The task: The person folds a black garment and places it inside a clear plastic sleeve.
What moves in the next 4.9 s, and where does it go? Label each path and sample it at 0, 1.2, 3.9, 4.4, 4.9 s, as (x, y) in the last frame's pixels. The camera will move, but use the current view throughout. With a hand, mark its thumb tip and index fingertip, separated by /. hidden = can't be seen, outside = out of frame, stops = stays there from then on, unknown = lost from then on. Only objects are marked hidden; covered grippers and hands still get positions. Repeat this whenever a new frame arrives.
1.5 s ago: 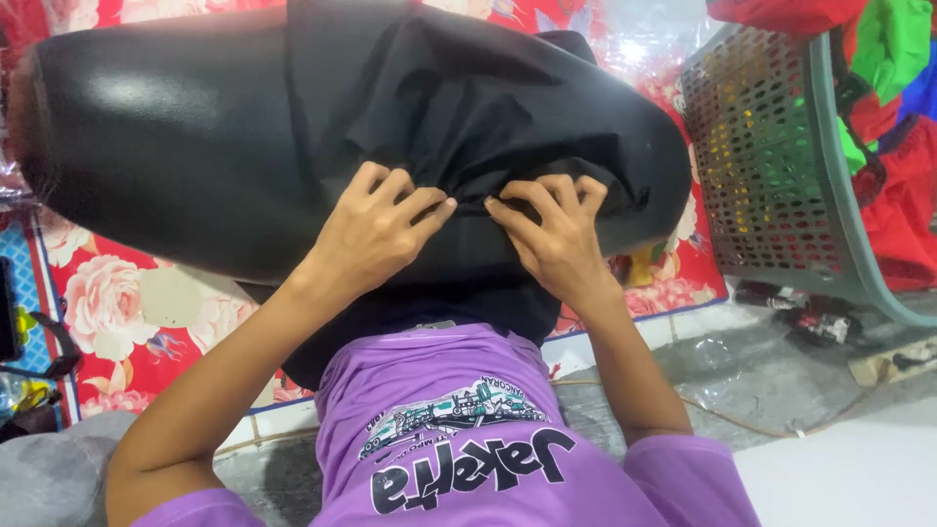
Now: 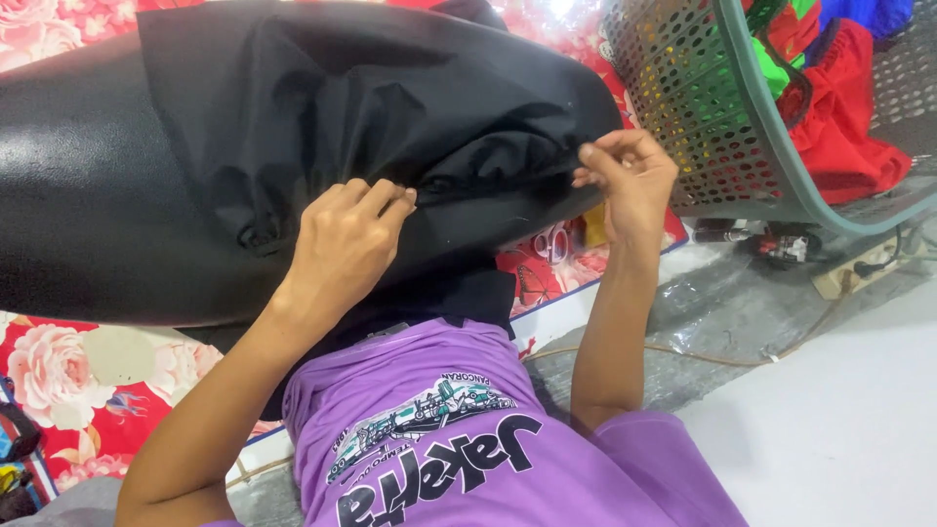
black fabric garment with elastic edge: (351, 117) (340, 132) (359, 186) (352, 197) (366, 201)
right hand: (584, 150)/(602, 145) (546, 177)/(552, 168) (412, 369)/(414, 318) (409, 374)/(410, 323) (425, 363)/(415, 323)

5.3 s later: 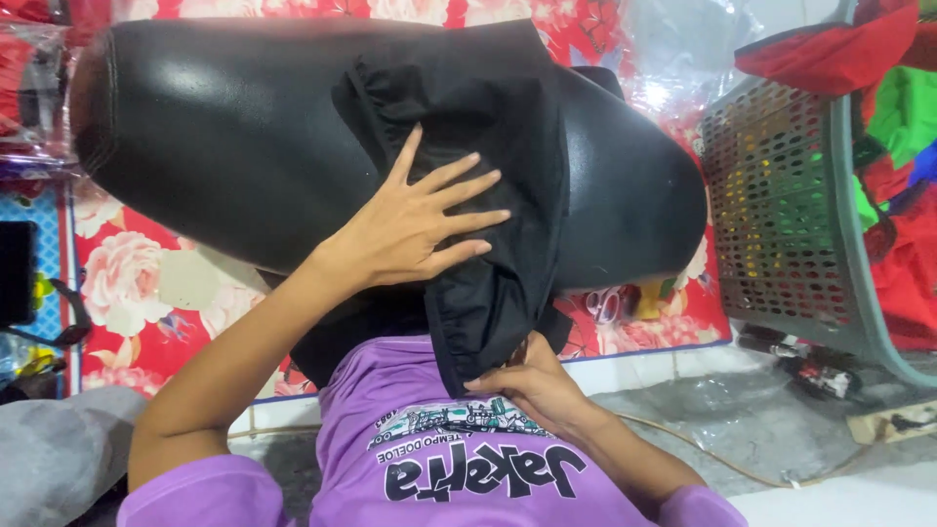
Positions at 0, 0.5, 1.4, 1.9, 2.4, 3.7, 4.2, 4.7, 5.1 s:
black fabric garment with elastic edge: (476, 183) (471, 192) (459, 184) (466, 154) (459, 151) (450, 147) (450, 146) (452, 143) (461, 133)
left hand: (481, 250)/(503, 217) (420, 300)/(460, 269) (462, 313)/(469, 294) (440, 232)/(445, 239) (440, 210)/(438, 244) (427, 210)/(431, 232) (426, 212)/(430, 243) (425, 209)/(412, 194) (487, 205)/(485, 180)
right hand: (479, 389)/(473, 351) (484, 389)/(477, 337) (493, 338)/(489, 284) (495, 214)/(495, 208) (486, 160)/(490, 189) (457, 154)/(456, 169) (444, 152)/(457, 177) (441, 147)/(467, 166) (444, 147)/(471, 163)

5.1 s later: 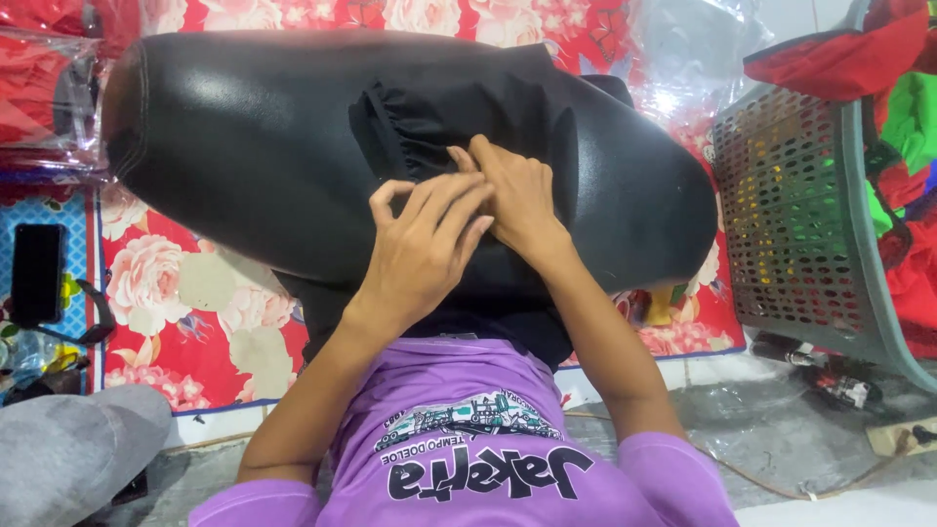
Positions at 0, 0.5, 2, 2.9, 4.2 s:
black fabric garment with elastic edge: (471, 139) (476, 143) (485, 163) (476, 154) (510, 182)
left hand: (496, 211)/(495, 186) (473, 214)/(484, 167) (474, 221)/(476, 173) (481, 220)/(474, 179) (454, 129)/(434, 164)
right hand: (454, 153)/(480, 168) (486, 150)/(483, 146) (455, 134)/(447, 77) (498, 273)/(483, 232) (596, 138)/(594, 146)

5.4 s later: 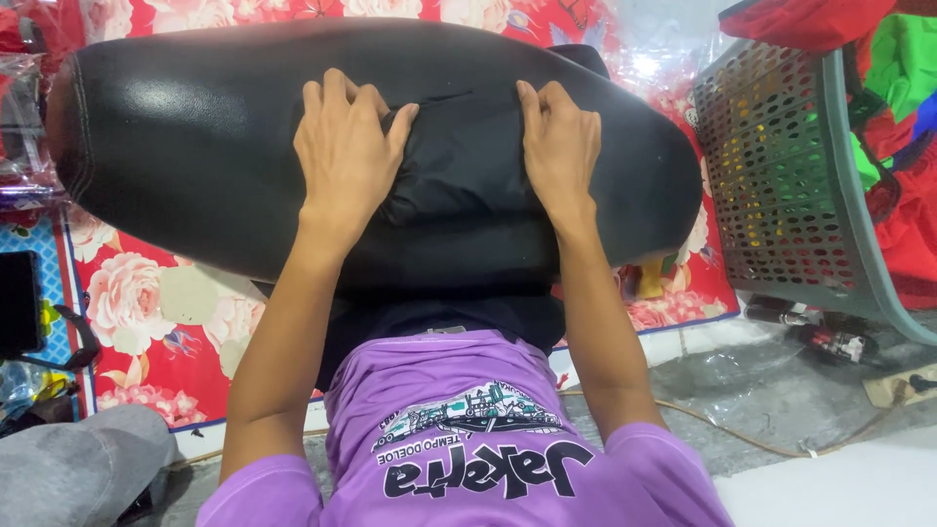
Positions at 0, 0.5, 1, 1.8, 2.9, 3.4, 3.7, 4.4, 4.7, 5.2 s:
left hand: (407, 105)/(376, 122) (403, 109)/(372, 95) (499, 176)/(490, 109) (493, 181)/(486, 116) (494, 178)/(488, 107) (495, 172)/(459, 83) (495, 173)/(459, 88) (495, 174)/(458, 91) stops
right hand: (524, 86)/(538, 122) (522, 91)/(537, 126) (521, 92)/(535, 122) (538, 125)/(544, 119) (535, 113)/(535, 115) (535, 182)/(549, 171) (545, 169)/(550, 154) (533, 143)/(534, 129) (511, 108)/(529, 118) (520, 98)/(533, 107)

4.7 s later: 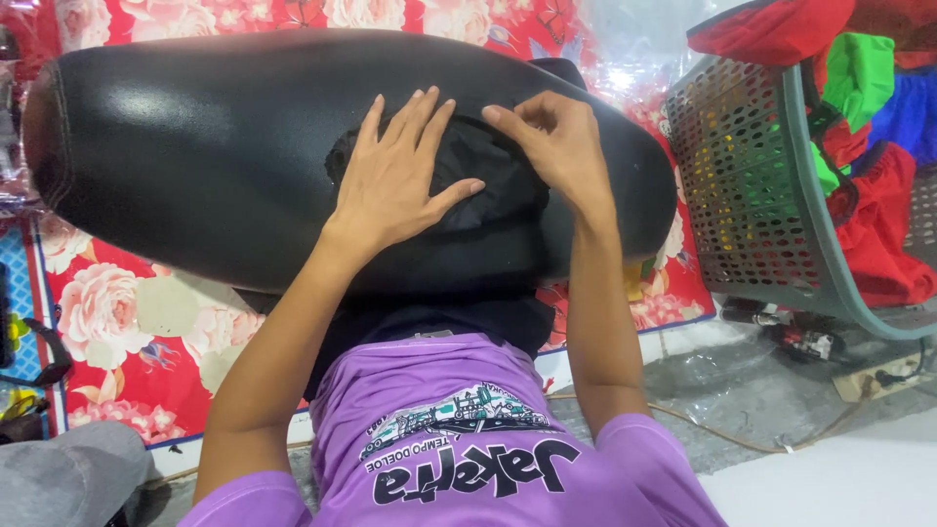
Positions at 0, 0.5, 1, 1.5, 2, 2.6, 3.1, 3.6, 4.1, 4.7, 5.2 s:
right hand: (493, 116)/(512, 125) (502, 106)/(516, 115) (503, 135)/(506, 133) (507, 115)/(522, 101) (497, 109)/(503, 89) (497, 104)/(511, 87) (507, 94)/(516, 87) (510, 95)/(518, 85) (503, 116)/(522, 92) (520, 105)/(535, 92) (520, 102)/(528, 91)

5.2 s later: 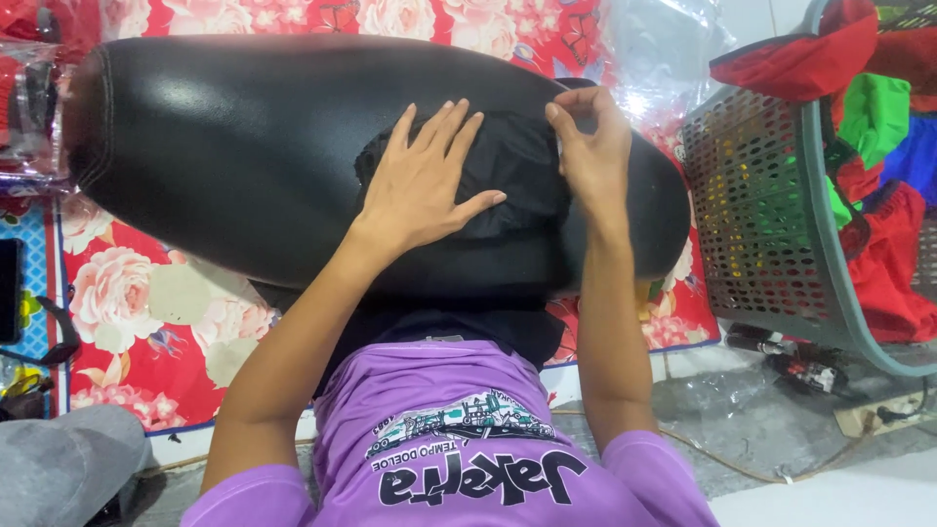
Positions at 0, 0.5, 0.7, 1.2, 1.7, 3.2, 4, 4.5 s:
black fabric garment with elastic edge: (468, 176) (464, 173) (463, 173) (461, 180) (463, 179) (443, 200) (462, 198) (449, 191)
left hand: (499, 193)/(470, 114) (488, 192)/(472, 111) (482, 190)/(459, 124) (412, 146)/(372, 134) (406, 169)/(399, 148) (365, 133)/(358, 115) (387, 126)/(378, 152) (363, 93)/(368, 109)
right hand: (553, 113)/(561, 103) (466, 158)/(477, 101) (470, 159)/(472, 110) (467, 169)/(480, 110) (490, 159)/(477, 104) (512, 245)/(490, 230) (546, 237)/(518, 236) (530, 229)/(504, 225)

